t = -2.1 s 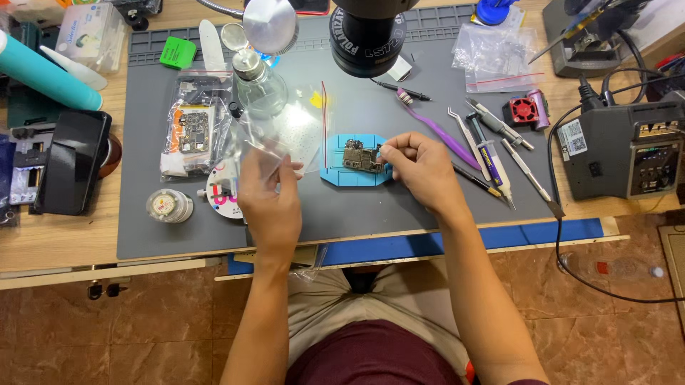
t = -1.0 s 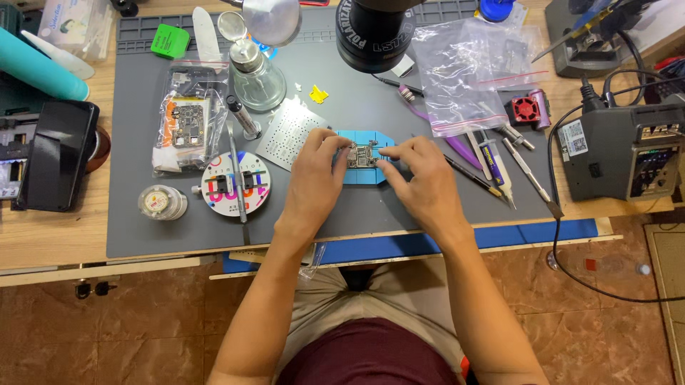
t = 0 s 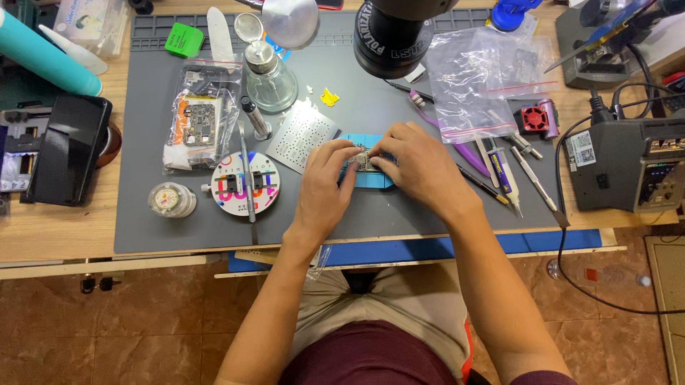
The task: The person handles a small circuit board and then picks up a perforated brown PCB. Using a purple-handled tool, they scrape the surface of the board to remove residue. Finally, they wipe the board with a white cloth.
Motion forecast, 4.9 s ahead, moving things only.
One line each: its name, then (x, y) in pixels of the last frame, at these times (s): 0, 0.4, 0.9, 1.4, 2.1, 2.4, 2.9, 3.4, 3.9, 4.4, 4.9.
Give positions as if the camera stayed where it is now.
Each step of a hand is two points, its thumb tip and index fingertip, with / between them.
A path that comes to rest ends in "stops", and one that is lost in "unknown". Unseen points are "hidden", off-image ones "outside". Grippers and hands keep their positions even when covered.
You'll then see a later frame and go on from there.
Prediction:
small phone circuit board: (362, 159) (363, 159) (364, 159) (370, 159) (374, 154) (367, 143) (370, 147) (372, 139) stops
left hand: (354, 163)/(360, 150) (355, 162)/(359, 151) (355, 164)/(360, 153) (365, 169)/(369, 147) (357, 159)/(368, 145) (350, 154)/(345, 126) (370, 163)/(366, 154) (373, 159)/(368, 149) (375, 158)/(373, 147) (377, 156)/(377, 148) (362, 156)/(362, 153)
right hand: (375, 161)/(376, 158) (372, 160)/(376, 157) (376, 157)/(375, 154) (389, 174)/(388, 159) (392, 154)/(388, 150) (388, 158)/(385, 153) (391, 158)/(387, 156) (386, 160)/(383, 152) (387, 162)/(384, 155) (390, 163)/(387, 155) (392, 161)/(391, 154)

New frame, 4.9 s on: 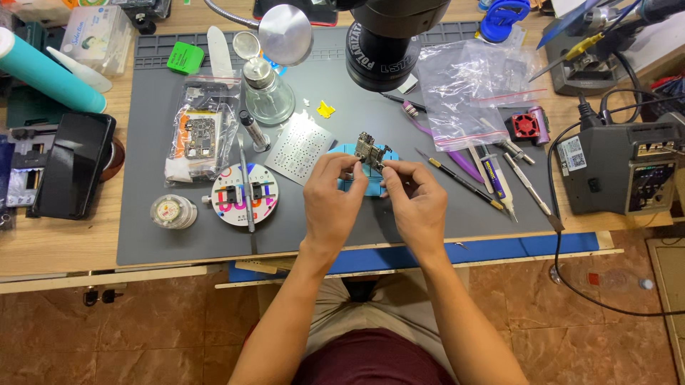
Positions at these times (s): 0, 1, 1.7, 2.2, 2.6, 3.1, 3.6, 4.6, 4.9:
small phone circuit board: (370, 152) (379, 158) (377, 158) (378, 157) (381, 156) (381, 156) (402, 152) (421, 159) (420, 163)
left hand: (358, 165)/(358, 162) (357, 179)/(362, 174) (343, 171)/(345, 152) (339, 172)/(345, 152) (340, 173)/(345, 157) (342, 173)/(349, 157) (350, 166)/(357, 153) (331, 154)/(338, 140) (330, 155)/(337, 140)
right hand: (386, 169)/(385, 162) (405, 170)/(401, 165) (393, 164)/(393, 156) (393, 176)/(400, 161) (395, 172)/(399, 166) (398, 174)/(402, 166) (415, 167)/(420, 163) (422, 175)/(430, 154) (417, 182)/(433, 162)

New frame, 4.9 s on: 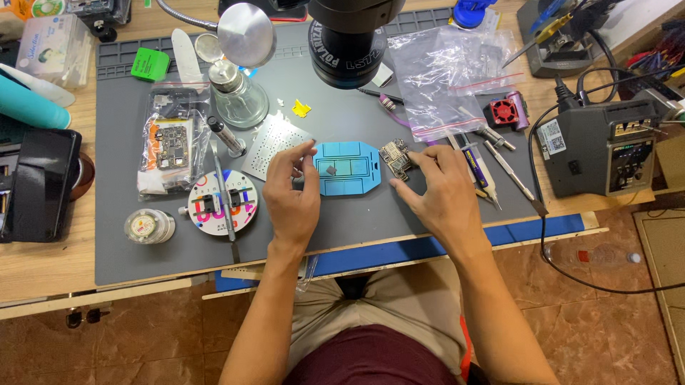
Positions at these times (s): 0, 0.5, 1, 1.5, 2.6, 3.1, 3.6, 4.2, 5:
small phone circuit board: (397, 159) (398, 161) (428, 120) (418, 117) stops
left hand: (305, 158)/(311, 141) (306, 160)/(312, 145) (298, 170)/(307, 153) (270, 172)/(274, 152) (315, 175)/(313, 157) (320, 176)/(313, 157) (327, 179)/(325, 166) (328, 180)/(323, 161) (328, 182)/(326, 166)
right hand: (398, 178)/(412, 157) (395, 179)/(411, 165) (426, 132)/(439, 111) (334, 172)/(329, 169) (330, 179)/(334, 166) (328, 174)/(329, 164) (332, 173)/(332, 167) (335, 172)/(334, 168) (334, 180)/(334, 166)

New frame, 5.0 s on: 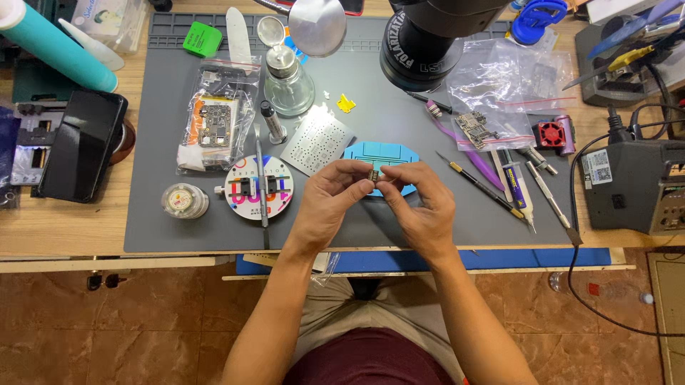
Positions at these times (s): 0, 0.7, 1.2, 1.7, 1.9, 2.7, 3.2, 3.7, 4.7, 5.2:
tiny square chip: (375, 175) (377, 176) (378, 177) (379, 178) (397, 158) (366, 167) stops
perforated metal stencil plate: (318, 140) (318, 140) (318, 140) (318, 140) (318, 140) (318, 140) (318, 140) (318, 140) (318, 140) (335, 128)
left hand: (371, 182)/(370, 166) (376, 185)/(374, 167) (376, 187)/(375, 166) (374, 187)/(373, 167) (341, 166)/(342, 152) (332, 165)/(341, 149) (334, 166)/(343, 155) (340, 171)/(348, 162) (322, 172)/(334, 156) (320, 172)/(322, 158)
right hand: (380, 181)/(384, 168) (381, 182)/(384, 167) (382, 180)/(385, 169) (384, 181)/(386, 169) (402, 161)/(403, 151) (374, 171)/(369, 162) (371, 168)/(366, 162) (371, 168)/(366, 161) (368, 146)/(362, 138) (371, 120)/(363, 110)

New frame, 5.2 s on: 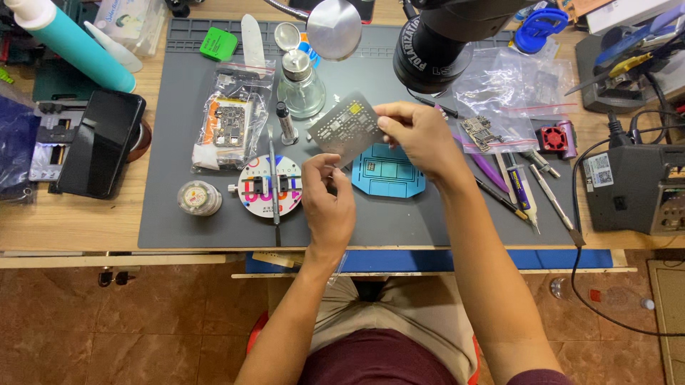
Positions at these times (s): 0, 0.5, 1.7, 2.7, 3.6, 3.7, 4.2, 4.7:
perforated metal stencil plate: (348, 128) (385, 137) (390, 145) (398, 169) (411, 194) (409, 195) (361, 193) (398, 204)
left hand: (332, 170)/(335, 157) (353, 166)/(355, 153) (350, 166)/(354, 149) (372, 193)/(359, 161) (411, 227)/(385, 168) (410, 228)/(382, 171) (376, 226)/(327, 178) (400, 240)/(377, 179)
right hand: (382, 122)/(374, 112) (424, 141)/(420, 131) (425, 157)/(425, 144) (436, 175)/(433, 163) (490, 164)/(490, 155) (487, 162)/(487, 157) (479, 163)/(486, 150) (492, 169)/(477, 158)

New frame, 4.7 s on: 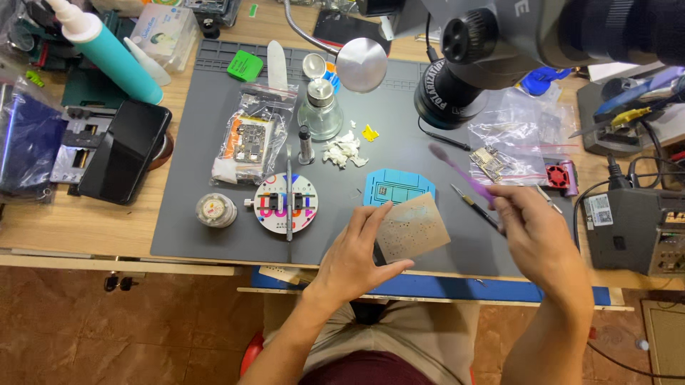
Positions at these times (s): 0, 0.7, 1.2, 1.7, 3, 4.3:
perforated metal stencil plate: (410, 230) (396, 236) (394, 238) (419, 225) (418, 218) (418, 218)
purple toothbrush: (477, 186) (358, 119) (355, 120) (473, 190) (463, 242) (456, 246)
left hand: (408, 265)/(389, 205) (403, 264)/(389, 208) (402, 265)/(387, 208) (418, 254)/(399, 203) (422, 247)/(397, 201) (425, 247)/(397, 202)
right hand: (500, 202)/(486, 191) (371, 134)/(363, 120) (374, 140)/(360, 124) (490, 209)/(477, 191) (472, 250)/(467, 247) (465, 254)/(461, 251)

